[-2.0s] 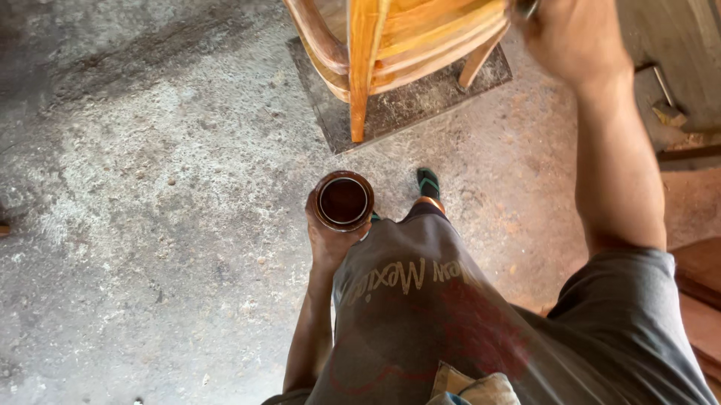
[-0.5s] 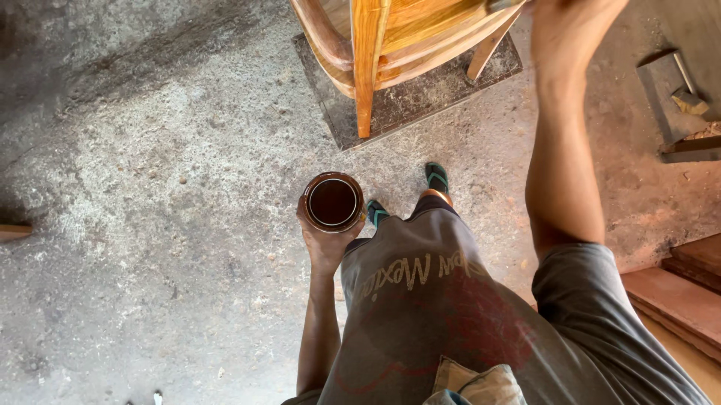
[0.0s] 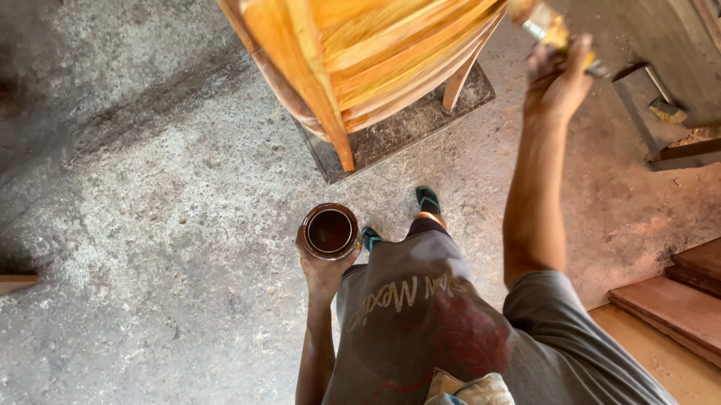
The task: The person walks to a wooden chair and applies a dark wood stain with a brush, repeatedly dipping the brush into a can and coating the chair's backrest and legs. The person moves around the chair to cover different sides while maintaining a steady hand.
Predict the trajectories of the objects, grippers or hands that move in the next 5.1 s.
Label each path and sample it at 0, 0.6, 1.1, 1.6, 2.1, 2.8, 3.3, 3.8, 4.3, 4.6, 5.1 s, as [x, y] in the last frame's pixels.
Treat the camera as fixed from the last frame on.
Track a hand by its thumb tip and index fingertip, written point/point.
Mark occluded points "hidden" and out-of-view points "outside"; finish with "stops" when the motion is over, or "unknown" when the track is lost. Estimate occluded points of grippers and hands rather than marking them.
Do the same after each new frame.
open can of dark wood stain: [330, 232] [346, 225] [348, 224] [345, 226] [345, 223] [383, 211] [391, 205] [375, 205] [375, 205] [370, 206] [377, 203]
yellow-handled paintbrush: [555, 36] [519, 23] [451, 65] [375, 96] [510, 58] [496, 20] [512, 3] [404, 144] [380, 201] [377, 199] [386, 193]
left hand: [358, 246]/[306, 222] [373, 243]/[321, 214] [375, 243]/[325, 212] [373, 245]/[322, 216] [373, 243]/[320, 214] [412, 229]/[353, 206] [420, 223]/[363, 195] [403, 222]/[340, 196] [400, 226]/[336, 200] [397, 228]/[330, 200] [404, 225]/[340, 200]
right hand: [594, 27]/[564, 42] [531, 43]/[528, 23] [485, 50]/[468, 46] [402, 91]/[386, 87] [530, 75]/[515, 72] [516, 25]/[495, 22] [540, 9]/[517, 10] [410, 140]/[405, 129] [386, 207]/[375, 196] [381, 207]/[368, 197] [390, 203]/[379, 191]

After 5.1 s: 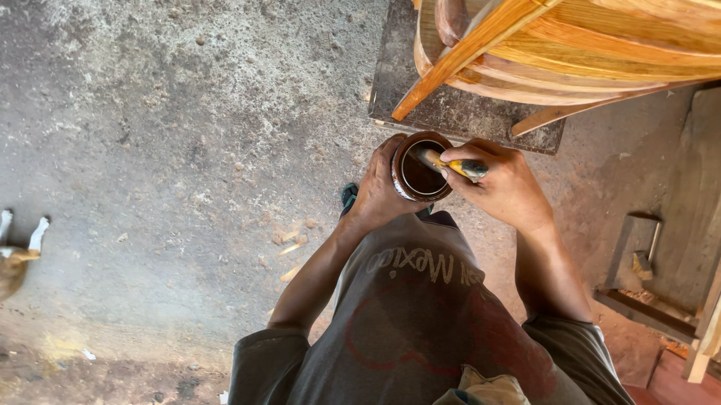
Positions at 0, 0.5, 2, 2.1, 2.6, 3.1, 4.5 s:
open can of dark wood stain: [425, 166] [407, 151] [418, 156] [421, 156] [423, 163] [410, 155] [433, 204]
yellow-handled paintbrush: [452, 164] [512, 164] outside outside [568, 116] [497, 97] [632, 214]
left hand: [429, 202]/[399, 138] [418, 187]/[388, 123] [422, 195]/[409, 127] [427, 191]/[415, 126] [427, 197]/[411, 134] [415, 192]/[395, 127] [445, 237]/[413, 181]
right hand: [446, 175]/[447, 158] [516, 167]/[522, 154] outside [689, 132]/[708, 136] [552, 129]/[570, 133] [483, 126]/[500, 124] [649, 217]/[642, 219]

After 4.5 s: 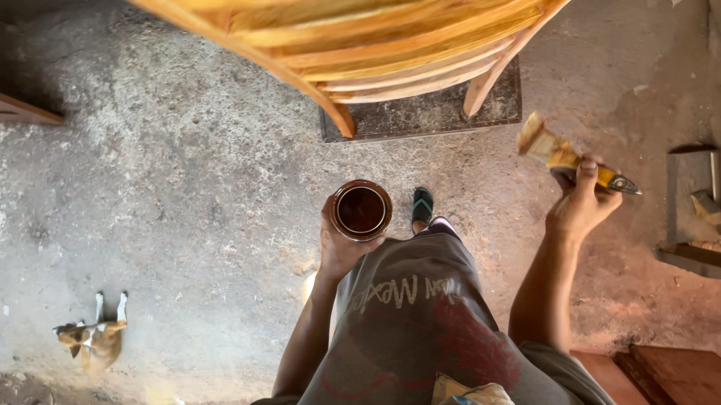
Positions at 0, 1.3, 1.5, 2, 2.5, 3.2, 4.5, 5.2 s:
open can of dark wood stain: [360, 210] [382, 291] [381, 287] [369, 258] [342, 228] [336, 211] [312, 194] [316, 193]
yellow-handled paintbrush: [575, 163] [374, 283] [380, 279] [429, 237] [510, 120] [518, 131] [358, 136] [369, 139]
left hand: [382, 238]/[335, 195] [398, 316]/[353, 270] [398, 312]/[353, 267] [392, 281]/[339, 243] [369, 253]/[311, 218] [359, 237]/[312, 191] [333, 224]/[287, 179] [333, 224]/[291, 176]
right hand: [590, 162]/[589, 165] [365, 290]/[382, 286] [371, 285]/[390, 283] [425, 230]/[428, 227] [517, 129]/[523, 124] [514, 130]/[525, 124] [360, 159]/[355, 155] [370, 153]/[367, 156]

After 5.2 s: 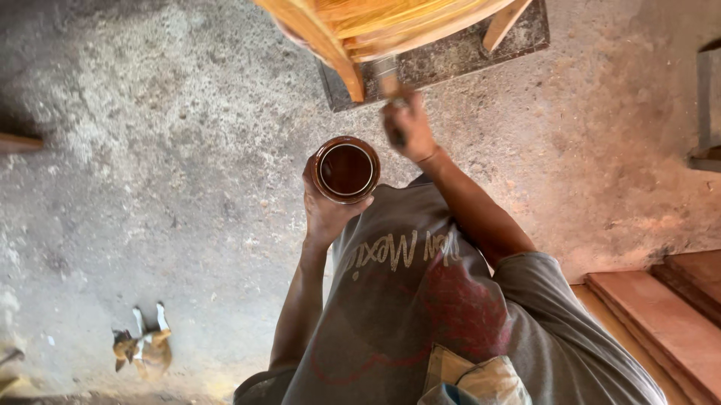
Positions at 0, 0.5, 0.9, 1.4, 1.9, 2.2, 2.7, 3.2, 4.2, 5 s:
yellow-handled paintbrush: [391, 96] [379, 95] [407, 43] [412, 31] outside outside outside [484, 23] outside outside
right hand: [393, 112]/[393, 115] [394, 112]/[388, 108] [415, 35]/[412, 33] [416, 26]/[415, 19] outside outside outside [493, 22]/[459, 3] outside outside

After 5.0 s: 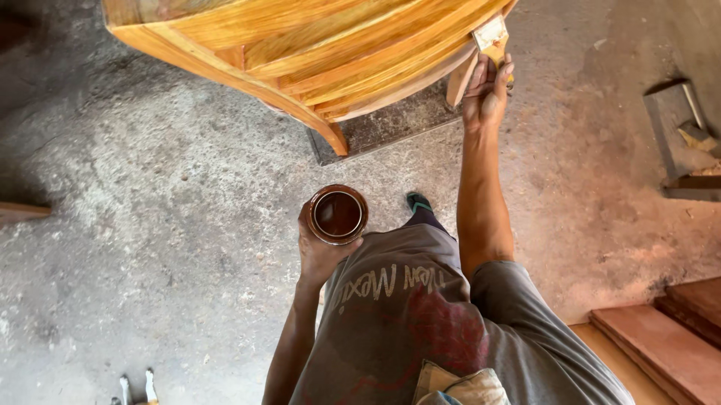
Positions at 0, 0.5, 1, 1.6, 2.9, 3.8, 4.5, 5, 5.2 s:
open can of dark wood stain: [337, 214] [332, 227] [324, 222] [331, 219] [334, 217] [328, 223] [371, 194] [383, 207] [380, 209]
yellow-handled paintbrush: [496, 51] [400, 99] [507, 75] [370, 116] [484, 78] [376, 105] [446, 176] [380, 198] [381, 197]
left hand: [361, 238]/[313, 200] [358, 246]/[302, 215] [351, 243]/[295, 213] [357, 242]/[303, 208] [357, 241]/[313, 203] [354, 243]/[305, 211] [386, 222]/[341, 176] [398, 231]/[352, 188] [397, 233]/[348, 190]
right hand: [523, 51]/[513, 33] [416, 91]/[398, 83] [528, 78]/[512, 67] [369, 108]/[367, 107] [509, 72]/[497, 72] [395, 94]/[386, 94] [447, 172]/[447, 162] [371, 201]/[379, 189] [374, 201]/[385, 196]

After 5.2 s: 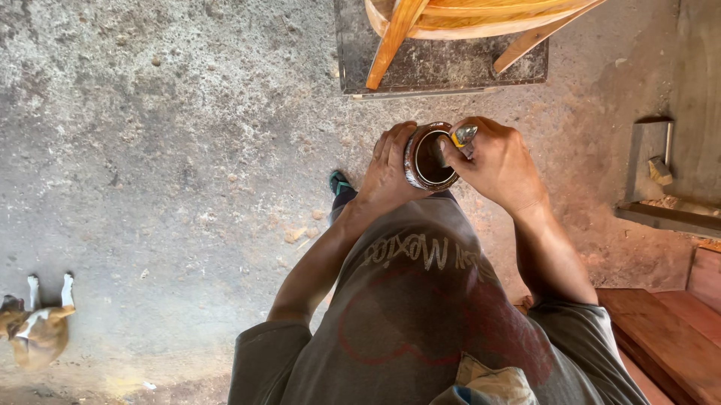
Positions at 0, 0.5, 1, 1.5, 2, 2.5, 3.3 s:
open can of dark wood stain: [435, 156] [414, 165] [405, 145] [421, 165] [394, 176] [382, 179] [364, 182]
yellow-handled paintbrush: [455, 142] [494, 155] [538, 127] [505, 85] [465, 83] [403, 94] [406, 81]
left hand: [438, 188]/[411, 125] [423, 191]/[391, 135] [419, 182]/[388, 117] [434, 202]/[403, 136] [406, 212]/[382, 149] [392, 214]/[367, 150] [372, 218]/[352, 157]
right hand: [447, 144]/[460, 141] [499, 144]/[500, 142] [560, 129]/[556, 120] [487, 104]/[496, 102] [458, 100]/[461, 101] [395, 116]/[400, 110] [404, 102]/[404, 94]

